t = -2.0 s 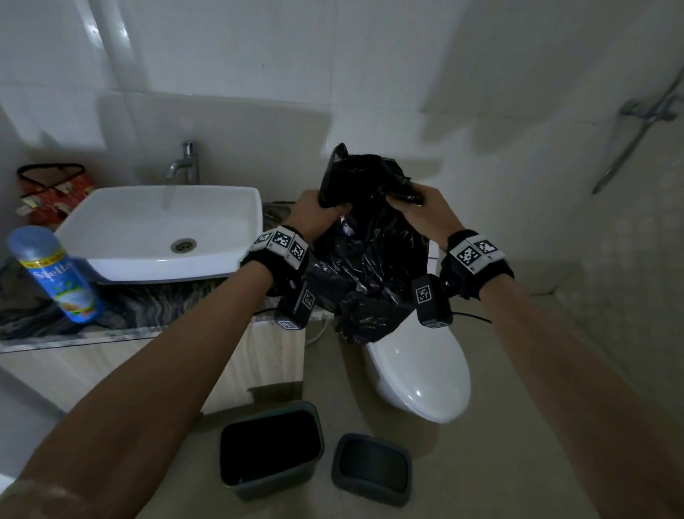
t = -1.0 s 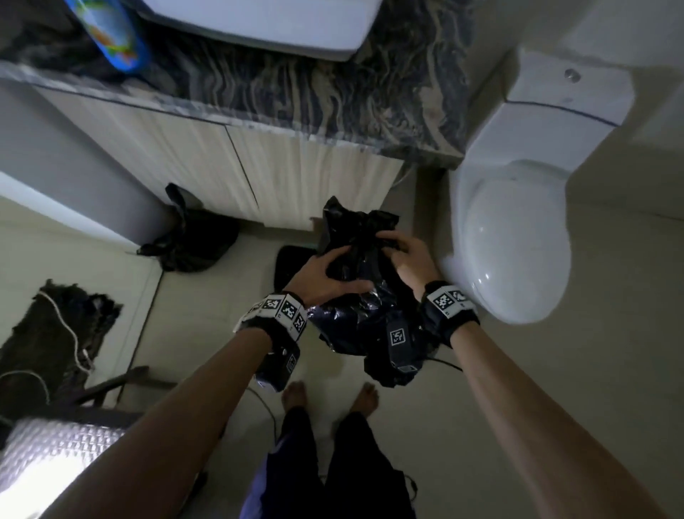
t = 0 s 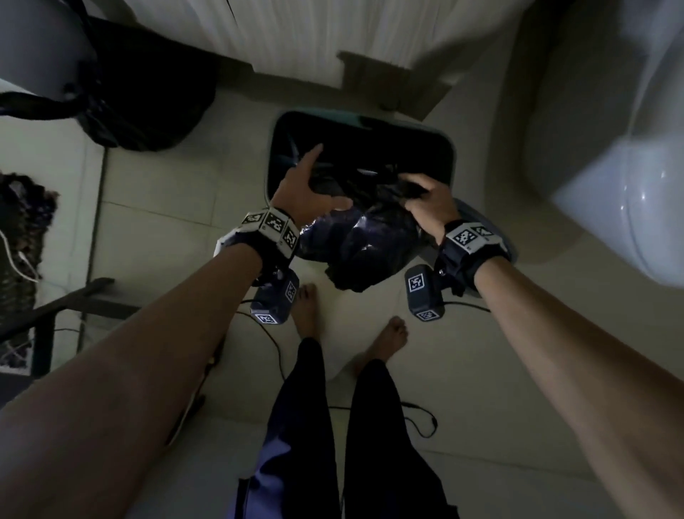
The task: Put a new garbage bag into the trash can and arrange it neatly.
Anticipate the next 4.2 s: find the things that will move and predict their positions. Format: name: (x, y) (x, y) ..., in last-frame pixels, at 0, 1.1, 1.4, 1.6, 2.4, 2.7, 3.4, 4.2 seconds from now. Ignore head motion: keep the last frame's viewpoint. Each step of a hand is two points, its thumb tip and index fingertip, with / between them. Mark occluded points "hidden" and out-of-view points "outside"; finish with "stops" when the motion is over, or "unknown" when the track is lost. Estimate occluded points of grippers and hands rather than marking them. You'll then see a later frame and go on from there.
black garbage bag: (361, 227) (358, 243) (373, 225) (373, 208) (395, 194) (395, 190) (378, 154) (365, 156)
left hand: (358, 202)/(321, 151) (366, 209)/(337, 161) (389, 231)/(378, 182) (364, 176)/(362, 142) (388, 226)/(357, 186) (340, 208)/(326, 207) (321, 126)/(334, 116) (299, 103)/(304, 73)
right hand: (400, 205)/(393, 181) (388, 223)/(396, 209) (401, 183)/(396, 163) (386, 198)/(395, 142) (482, 167)/(462, 157) (494, 150)/(482, 139) (408, 151)/(406, 106) (389, 152)/(409, 101)

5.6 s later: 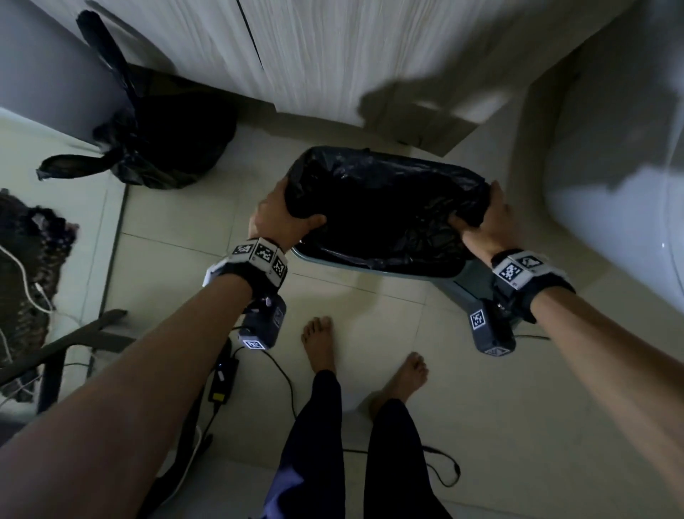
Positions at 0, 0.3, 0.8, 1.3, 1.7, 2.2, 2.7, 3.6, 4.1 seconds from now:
black garbage bag: (385, 211) (384, 210) (375, 213) (377, 218) (377, 210) (382, 206) (370, 213) (363, 232) (373, 234)
left hand: (323, 218)/(292, 179) (326, 233)/(285, 182) (313, 263)/(317, 253) (305, 277)/(311, 270) (309, 228)/(282, 205) (315, 194)/(282, 177) (321, 154)/(310, 162) (346, 180)/(348, 178) (336, 180)/(335, 177)
right hand: (451, 217)/(493, 180) (443, 229)/(491, 188) (425, 281)/(431, 271) (436, 286)/(440, 298) (448, 254)/(475, 224) (466, 200)/(490, 200) (430, 190)/(453, 160) (390, 176)/(388, 168) (459, 207)/(458, 180)

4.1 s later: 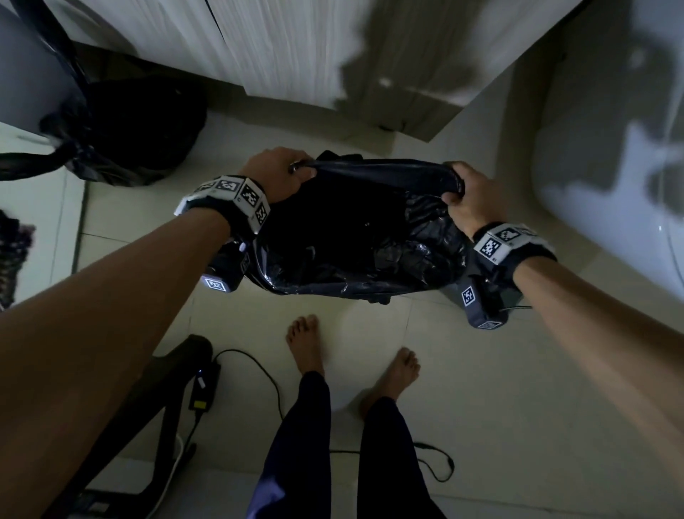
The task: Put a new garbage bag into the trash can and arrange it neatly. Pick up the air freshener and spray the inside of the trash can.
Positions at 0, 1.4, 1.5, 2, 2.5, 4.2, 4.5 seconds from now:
black garbage bag: (356, 227) (366, 205) (366, 204) (367, 206) (370, 208) (361, 233) (361, 233)
left hand: (313, 168)/(312, 165) (345, 253)/(319, 208) (331, 249)/(307, 212) (305, 230)/(265, 181) (302, 220)/(268, 175) unknown
right hand: (448, 195)/(446, 166) (400, 252)/(416, 222) (411, 257)/(429, 230) (442, 219)/(477, 191) (441, 224)/(478, 180) unknown

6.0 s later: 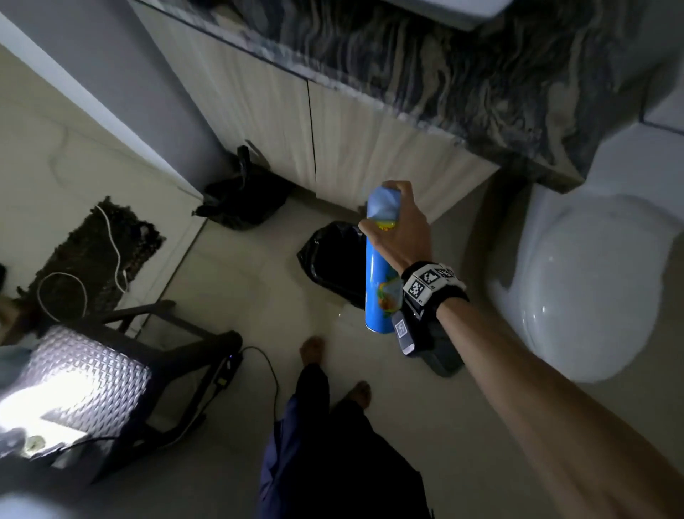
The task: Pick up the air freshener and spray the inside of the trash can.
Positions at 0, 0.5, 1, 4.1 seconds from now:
blue air freshener can: hidden (390, 311) (392, 310) (479, 410)

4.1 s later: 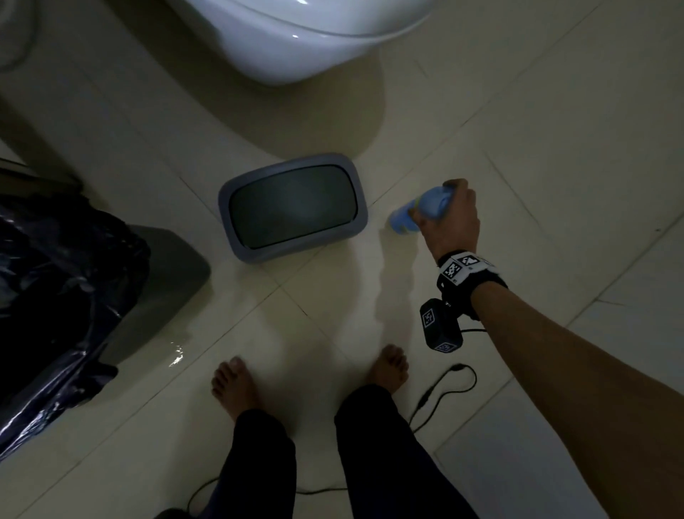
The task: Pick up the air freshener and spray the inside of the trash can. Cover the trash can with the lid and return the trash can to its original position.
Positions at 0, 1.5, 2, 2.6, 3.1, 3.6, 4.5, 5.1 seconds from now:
gray and green swing lid: (293, 207) (293, 207) (291, 206) (302, 206) (195, 214) outside outside outside
left hand: (242, 368)/(237, 358) (216, 363)/(217, 358) (244, 191)/(216, 200) (246, 188)/(202, 202) outside outside outside outside
right hand: (411, 211)/(442, 191) (353, 187)/(387, 159) (327, 186)/(364, 170) (346, 166)/(386, 165) (259, 99)/(355, 115) outside outside/(6, 221) outside/(33, 236)

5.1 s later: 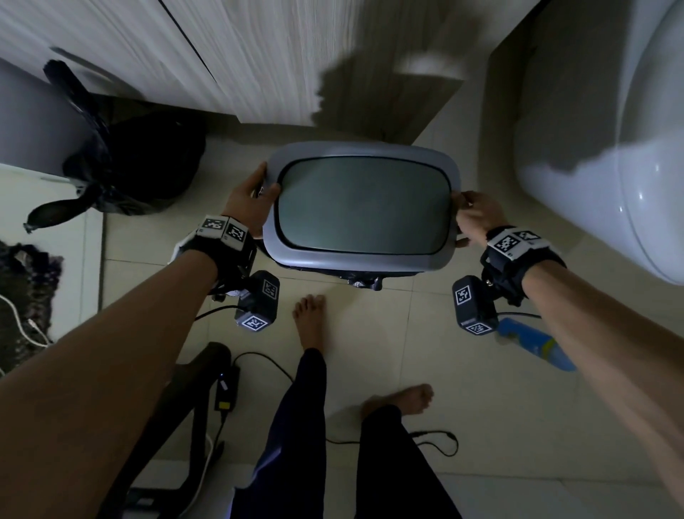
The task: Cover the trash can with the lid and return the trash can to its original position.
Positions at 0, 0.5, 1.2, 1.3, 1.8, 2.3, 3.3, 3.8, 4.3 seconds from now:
black garbage bag: (361, 279) (361, 279) (361, 279) (361, 279) (361, 279) (361, 279) (361, 279) (363, 279) (415, 284)
gray-green trash can: hidden hidden hidden hidden hidden hidden hidden (352, 222) (408, 228)
gray and green swing lid: (361, 205) (360, 209) (361, 207) (361, 208) (362, 209) (363, 211) (365, 210) (362, 208) (453, 217)
left hand: (279, 183)/(265, 161) (281, 195)/(266, 179) (279, 210)/(267, 197) (279, 210)/(265, 197) (351, 256)/(316, 194) (371, 275)/(321, 213) (378, 260)/(316, 203) (334, 211)/(276, 194) (438, 210)/(369, 174)
right hand: (454, 194)/(444, 205) (447, 183)/(454, 173) (454, 188)/(452, 180) (453, 187)/(451, 179) (396, 233)/(428, 193) (391, 228)/(436, 191) (405, 229)/(434, 190) (411, 203)/(460, 174) (506, 226)/(538, 208)

